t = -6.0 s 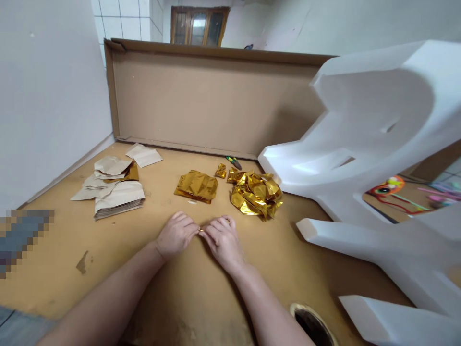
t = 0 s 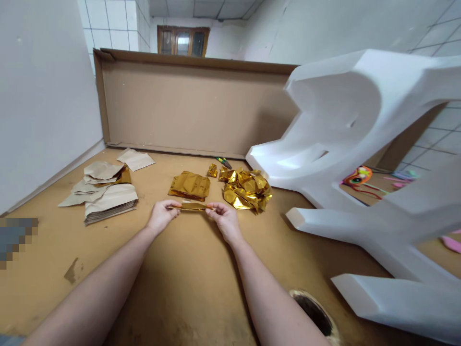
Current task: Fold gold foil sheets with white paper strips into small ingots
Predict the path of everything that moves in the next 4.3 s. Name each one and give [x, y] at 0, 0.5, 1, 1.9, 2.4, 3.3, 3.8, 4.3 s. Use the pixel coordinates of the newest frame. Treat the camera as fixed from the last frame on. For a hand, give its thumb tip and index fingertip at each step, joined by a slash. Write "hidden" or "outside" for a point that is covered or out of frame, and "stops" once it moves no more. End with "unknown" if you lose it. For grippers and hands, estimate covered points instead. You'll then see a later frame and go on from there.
right hand: [203, 208]/[206, 207] [201, 210]/[205, 207] [203, 211]/[203, 208] [202, 208]/[195, 210] stops

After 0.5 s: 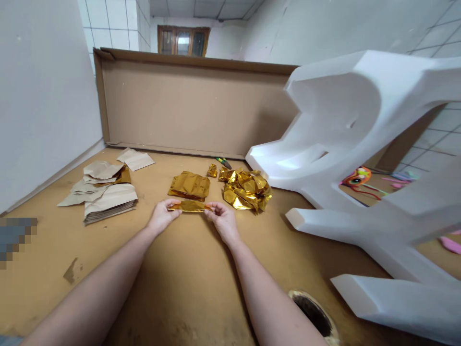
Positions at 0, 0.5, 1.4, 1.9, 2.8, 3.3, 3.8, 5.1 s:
small folded gold foil ingot: [192, 206] [191, 208] [188, 211] [188, 210] [188, 210] [188, 211] [187, 211] [266, 216]
left hand: [183, 211]/[181, 203] [180, 205]/[181, 205] [177, 206]/[180, 208] [177, 206]/[181, 208] [177, 205]/[182, 206] [177, 205]/[182, 206] [177, 205]/[182, 206] [177, 199]/[180, 208]
right hand: [201, 210]/[205, 207] [202, 211]/[203, 208] [201, 208]/[195, 210] [200, 209]/[193, 208] [199, 209]/[192, 208] [199, 209]/[192, 209] [199, 209]/[192, 210] [272, 213]/[269, 213]

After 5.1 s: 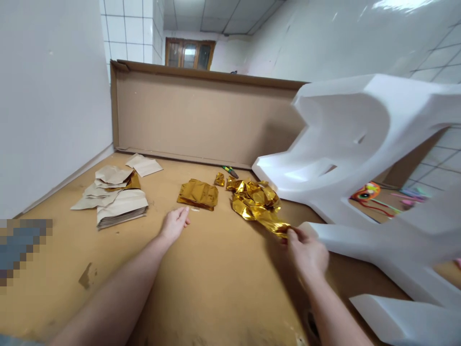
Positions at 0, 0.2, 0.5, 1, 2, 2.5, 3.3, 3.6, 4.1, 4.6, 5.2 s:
small folded gold foil ingot: [278, 230] [271, 229] [267, 236] stops
gold foil sheet with white paper backing: [199, 193] [199, 193] [199, 193] [199, 192] [199, 191] [202, 215] [206, 213] [208, 216] [206, 222] [202, 226] [199, 224]
left hand: [187, 208]/[189, 217] [187, 208]/[189, 217] [187, 207]/[189, 217] [188, 206]/[190, 216] [183, 198]/[184, 202] [191, 211]/[189, 211] [189, 204]/[192, 215] [193, 213]/[194, 215] [196, 219]/[193, 214] [209, 241]/[209, 228] [202, 251]/[202, 226]
right hand: [284, 227]/[280, 226] [282, 228]/[288, 225] [225, 215]/[222, 209] [202, 203]/[200, 204] [215, 197]/[208, 200] [228, 218]/[222, 207] [224, 220]/[226, 229] [223, 219]/[228, 230] [223, 221]/[228, 217] [217, 228]/[217, 217] [196, 234]/[199, 217]

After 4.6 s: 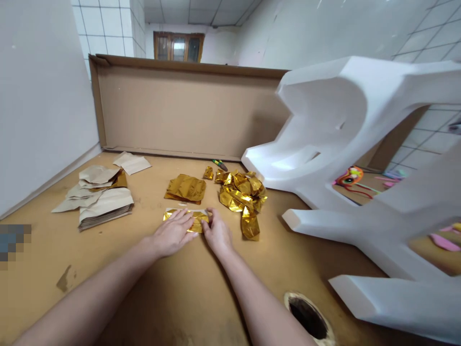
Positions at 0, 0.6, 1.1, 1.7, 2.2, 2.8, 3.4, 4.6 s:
left hand: [195, 233]/[196, 220] [188, 243]/[189, 219] [185, 243]/[187, 220] [197, 250]/[195, 224] [186, 245]/[180, 219] [184, 240]/[180, 219] [167, 221]/[172, 213] [185, 242]/[192, 225]
right hand: [204, 220]/[205, 209] [182, 227]/[186, 210] [175, 236]/[184, 217] [186, 236]/[191, 218] [186, 235]/[195, 218] [184, 230]/[190, 216] [207, 225]/[201, 215] [181, 233]/[181, 214]

